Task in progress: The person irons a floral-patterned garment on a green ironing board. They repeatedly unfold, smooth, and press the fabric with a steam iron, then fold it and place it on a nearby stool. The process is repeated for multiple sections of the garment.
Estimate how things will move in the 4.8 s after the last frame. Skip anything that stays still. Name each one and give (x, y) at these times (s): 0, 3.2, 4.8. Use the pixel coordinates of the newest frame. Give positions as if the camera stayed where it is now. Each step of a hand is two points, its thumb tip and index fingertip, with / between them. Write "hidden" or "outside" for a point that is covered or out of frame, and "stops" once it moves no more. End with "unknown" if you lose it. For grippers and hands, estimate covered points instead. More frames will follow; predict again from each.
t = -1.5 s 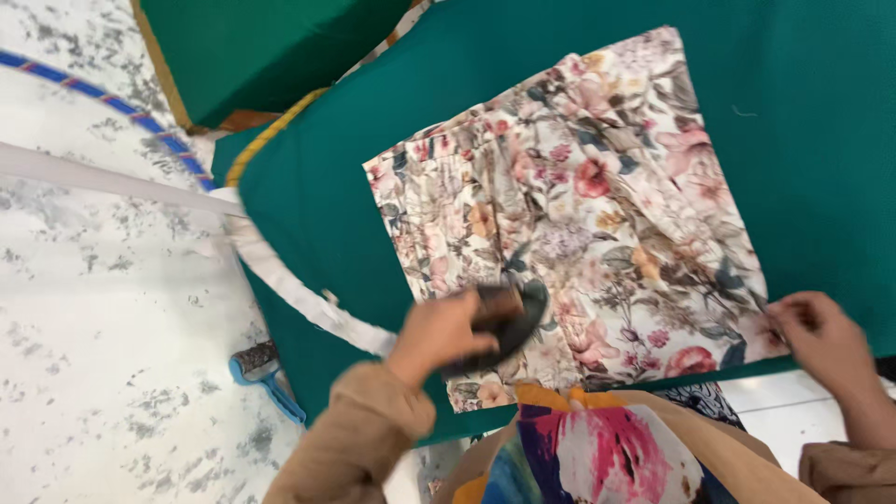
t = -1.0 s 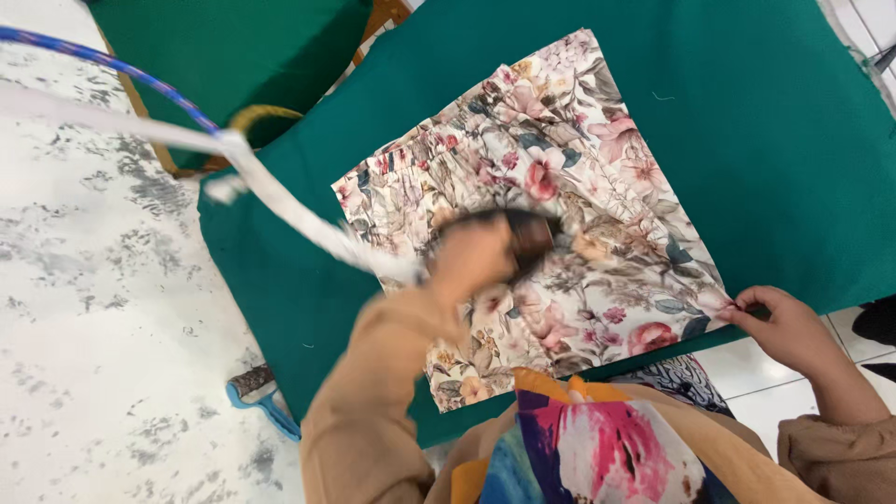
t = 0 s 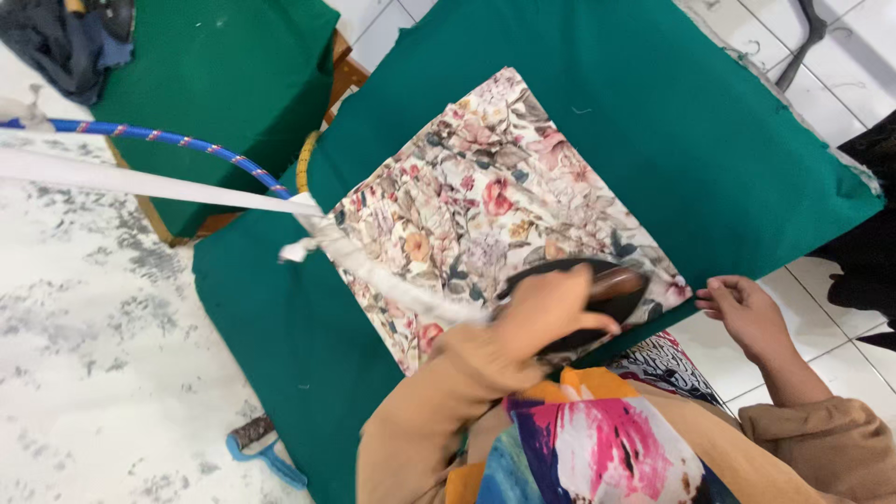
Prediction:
black steam iron with wooden handle: (585, 300) (315, 444) (315, 444)
left hand: (602, 325)/(567, 290) (716, 399)/(698, 381) outside
right hand: (707, 283)/(702, 285) (852, 61)/(845, 45) (599, 484)/(581, 462)

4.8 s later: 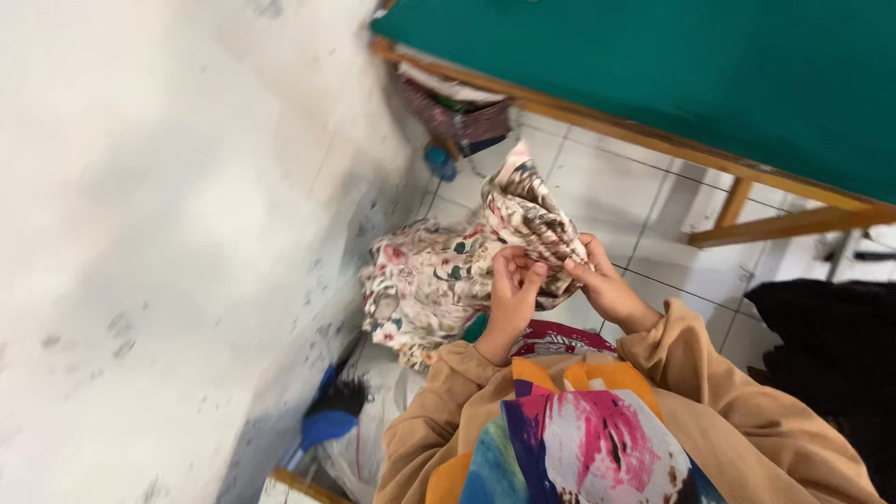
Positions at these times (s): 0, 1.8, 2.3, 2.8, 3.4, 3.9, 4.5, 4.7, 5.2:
floral garment: (529, 227) (838, 153) outside outside (799, 308) outside (687, 125) (691, 122) (647, 163)
left hand: (537, 264)/(524, 251) outside (624, 10)/outside (672, 166)/(743, 166) (584, 73)/outside (432, 83)/(442, 44) (537, 205)/(561, 178) (603, 86)/(619, 69) (530, 141)/(520, 142)

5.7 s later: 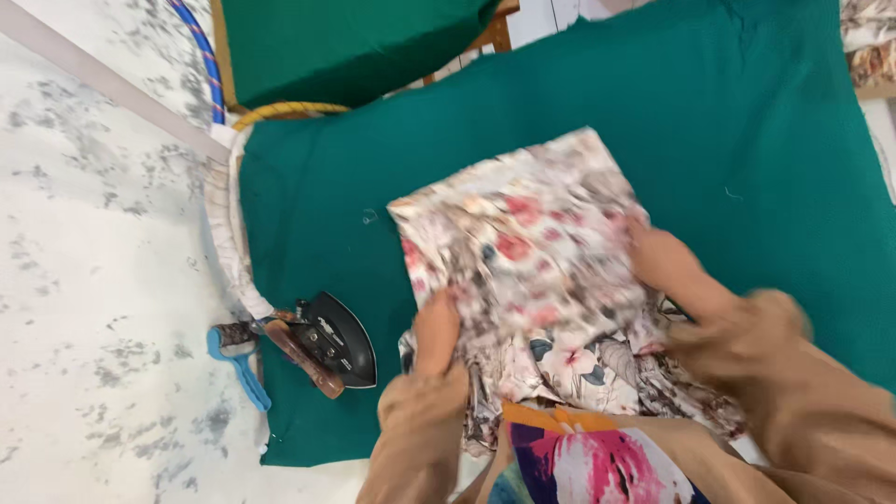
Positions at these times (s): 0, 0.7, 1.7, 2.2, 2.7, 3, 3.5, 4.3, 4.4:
floral garment: (539, 280) (565, 319) (571, 326) (561, 313) (542, 276) (543, 271) (548, 266) stops
left hand: (452, 301)/(455, 297) (425, 291)/(432, 290) (428, 440)/(436, 438) (363, 283)/(359, 281) (404, 200)/(391, 207) (416, 182)/(397, 192) (410, 172)/(391, 168) (437, 361)/(431, 358) (424, 356)/(419, 355)
right hand: (625, 250)/(620, 224) (605, 241)/(606, 225) (669, 204)/(664, 193) (776, 202)/(779, 190) (647, 146)/(654, 144) (631, 138)/(646, 140) (639, 135)/(662, 107) (601, 344)/(603, 333) (614, 342)/(618, 332)

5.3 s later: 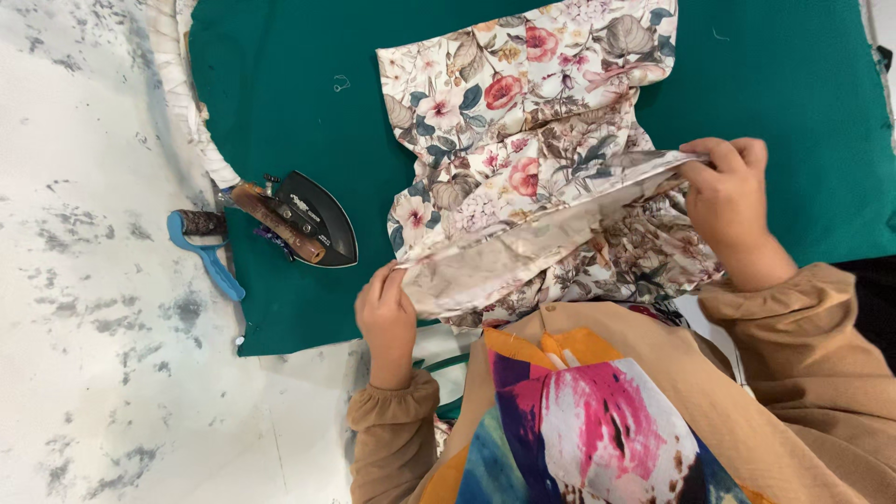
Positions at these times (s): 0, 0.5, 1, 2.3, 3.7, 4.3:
floral garment: (539, 168) (538, 174) (549, 172) (543, 177) (537, 184) (549, 219)
left hand: (397, 282)/(402, 270) (337, 295)/(347, 289) (335, 306)/(324, 308) (368, 293)/(370, 285) (399, 94)/(395, 102) (342, 221)/(336, 220)
right hand: (696, 170)/(681, 172) (720, 154)/(703, 164) (763, 157)/(756, 161) (721, 171)/(723, 157) (633, 17)/(646, 14) (666, 158)/(660, 151)

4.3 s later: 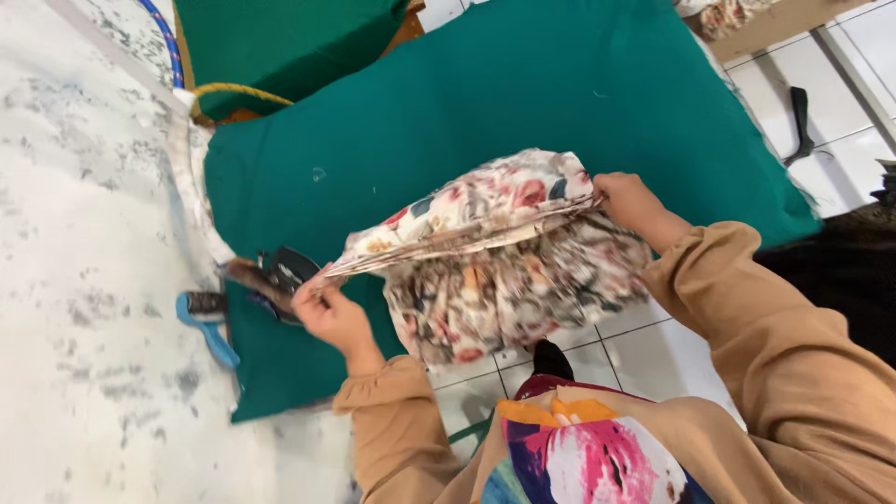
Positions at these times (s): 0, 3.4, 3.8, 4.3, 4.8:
floral garment: (504, 259) (476, 175) (472, 190) (487, 186) (493, 219)
left hand: (324, 283)/(319, 283) (276, 79)/(280, 83) (340, 129)/(337, 129) (498, 227)/(478, 194) (405, 341)/(402, 341)
right hand: (597, 195)/(589, 190) outside (536, 27)/(543, 29) (530, 225)/(521, 197) (634, 239)/(646, 228)

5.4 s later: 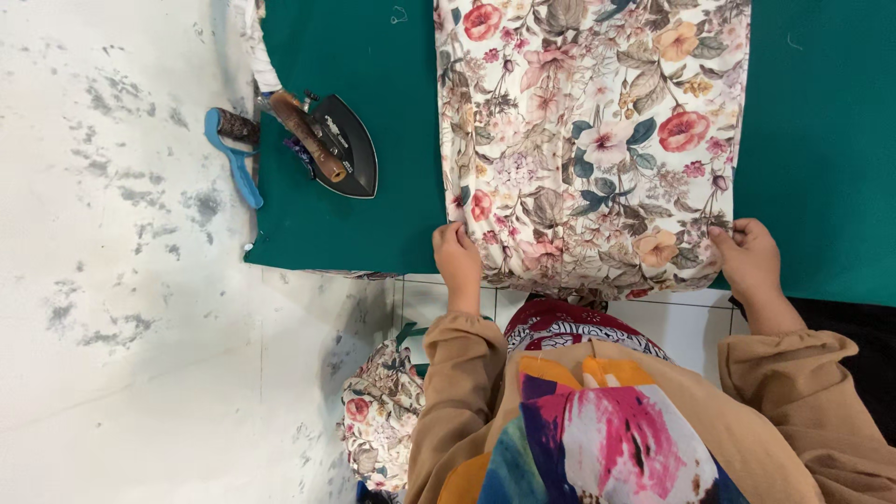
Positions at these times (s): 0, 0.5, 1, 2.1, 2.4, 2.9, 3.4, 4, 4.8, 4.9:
floral garment: (588, 147) (587, 142) (582, 137) (584, 143) (580, 142) (569, 143) (567, 138) (571, 107) (566, 114) (566, 116)
left hand: (467, 228)/(464, 223) (451, 213)/(446, 219) (443, 217)/(425, 214) (432, 200)/(425, 209) (432, 201)/(425, 207) (430, 220)/(416, 217) (521, 215)/(512, 182) (548, 140)/(548, 103) outside/(418, 10) outside/(420, 3)
right hand: (708, 217)/(715, 215) (707, 219)/(714, 218) (723, 228)/(728, 229) (706, 226)/(707, 220) (722, 186)/(713, 191) (704, 210)/(716, 217) (589, 221)/(588, 185) (568, 150)/(563, 115) outside outside

